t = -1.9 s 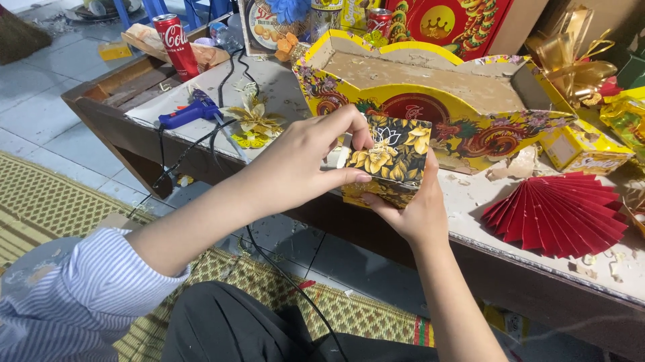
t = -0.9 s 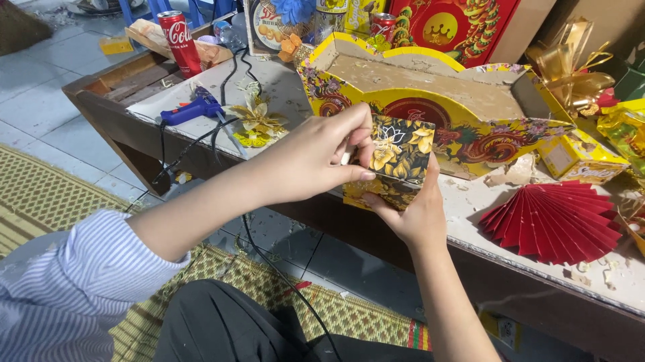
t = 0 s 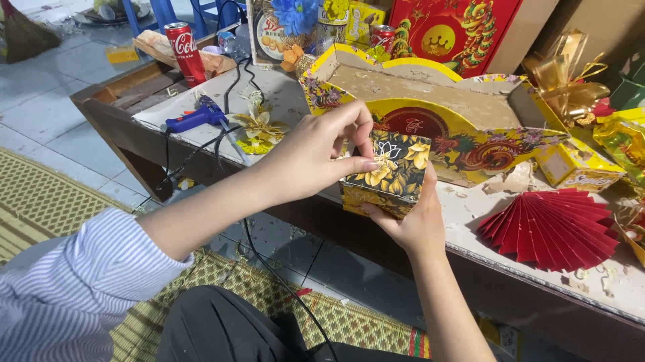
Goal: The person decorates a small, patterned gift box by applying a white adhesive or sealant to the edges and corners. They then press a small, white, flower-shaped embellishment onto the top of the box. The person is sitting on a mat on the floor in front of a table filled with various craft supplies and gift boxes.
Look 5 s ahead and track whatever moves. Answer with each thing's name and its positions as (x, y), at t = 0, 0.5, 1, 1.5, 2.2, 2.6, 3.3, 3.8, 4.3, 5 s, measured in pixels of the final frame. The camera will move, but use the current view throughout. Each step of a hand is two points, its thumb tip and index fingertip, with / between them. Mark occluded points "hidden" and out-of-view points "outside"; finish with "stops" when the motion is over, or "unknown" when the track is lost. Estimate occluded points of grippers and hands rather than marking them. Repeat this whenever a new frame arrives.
left hand: (371, 166)/(356, 145) (362, 131)/(364, 110) (374, 140)/(386, 128) (374, 147)/(379, 135) (373, 145)/(380, 134) (375, 143)/(376, 135) (372, 141)/(355, 132) (337, 119)/(347, 103) (368, 121)/(370, 97) (402, 123)/(418, 99)
right hand: (366, 207)/(412, 158) (363, 203)/(424, 153) (363, 204)/(424, 152) (363, 205)/(424, 153) (361, 205)/(423, 152) (362, 204)/(426, 152) (367, 203)/(428, 152) (369, 206)/(411, 161) (371, 203)/(426, 155) (366, 201)/(425, 152)

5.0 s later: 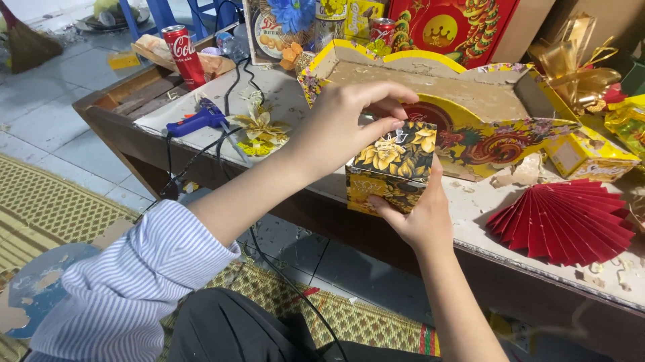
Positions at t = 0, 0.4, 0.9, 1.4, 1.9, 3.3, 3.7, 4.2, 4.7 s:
black and gold floral gift box: (391, 168) (392, 166) (391, 166) (389, 166) (392, 161) (396, 163) (399, 166) (394, 157) (395, 153)
left hand: (401, 118)/(417, 93) (408, 106)/(432, 67) (407, 125)/(426, 88) (401, 130)/(413, 99) (403, 112)/(413, 99) (403, 110)/(403, 88) (363, 150)/(367, 97) (378, 176)/(367, 127) (389, 182)/(367, 128)
right hand: (369, 198)/(427, 146) (368, 195)/(426, 144) (369, 195)/(424, 143) (369, 197)/(423, 145) (374, 189)/(424, 143) (382, 186)/(419, 158) (382, 187)/(421, 160) (420, 169)/(449, 130) (457, 103)/(459, 96)

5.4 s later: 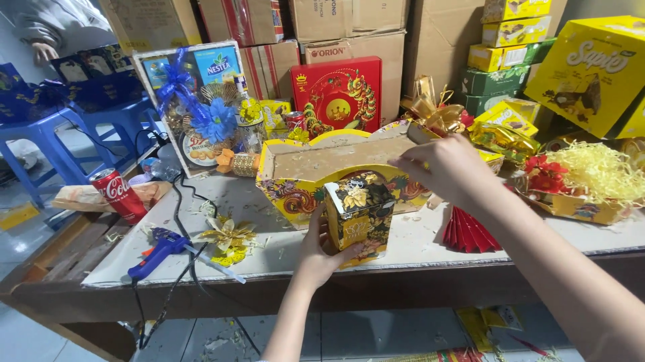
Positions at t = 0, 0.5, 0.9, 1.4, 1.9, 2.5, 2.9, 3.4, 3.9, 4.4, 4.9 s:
right hand: (405, 164)/(402, 162) (361, 190)/(354, 183) (366, 180)/(359, 173) (365, 182)/(355, 167) (367, 183)/(349, 171) (362, 183)/(343, 172) (367, 181)/(346, 165) (367, 183)/(348, 168) (364, 181)/(349, 165) (361, 186)/(341, 166) (361, 184)/(351, 158)

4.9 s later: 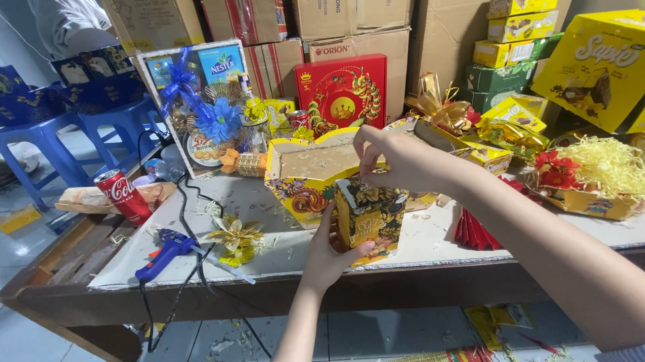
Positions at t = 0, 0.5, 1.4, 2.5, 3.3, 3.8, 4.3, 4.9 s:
black and gold floral gift box: (370, 219) (372, 219) (371, 220) (371, 221) (370, 220) (360, 216) (303, 213) (297, 209)
left hand: (377, 245)/(338, 202) (377, 245)/(338, 203) (376, 246)/(337, 204) (377, 245)/(338, 203) (376, 246)/(336, 204) (365, 244)/(328, 200) (310, 236)/(277, 202) (299, 230)/(278, 203)
right hand: (368, 182)/(358, 157) (372, 178)/(375, 150) (374, 184)/(368, 165) (370, 177)/(366, 156) (376, 175)/(368, 155) (496, 187)/(487, 163) (458, 163)/(469, 137) outside

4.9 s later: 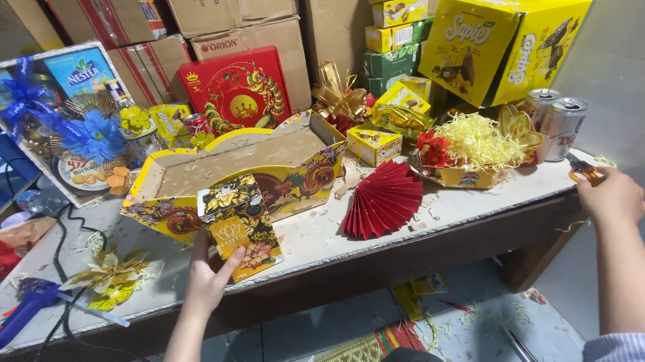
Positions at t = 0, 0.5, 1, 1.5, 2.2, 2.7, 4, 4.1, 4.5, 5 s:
black and gold floral gift box: (240, 228) (240, 231) (267, 237) (284, 236) (288, 238) stops
orange-handled scissors: (584, 170) (590, 173) (631, 142) (494, 100) (443, 136) (552, 88) (611, 125) (609, 135) (605, 205) (637, 225)
left hand: (241, 251)/(219, 223) (242, 254)/(220, 228) (270, 260)/(236, 223) (284, 260)/(252, 219) (288, 261)/(257, 220) (291, 260)/(259, 218) (290, 261)/(261, 222) stops
right hand: (586, 183)/(602, 173) (611, 173)/(611, 174) outside/(634, 133) (538, 118)/(512, 116) (449, 143)/(441, 135) (526, 102)/(528, 92) (609, 127)/(580, 138) (600, 138)/(574, 147) (580, 210)/(565, 206) (599, 234)/(605, 240)

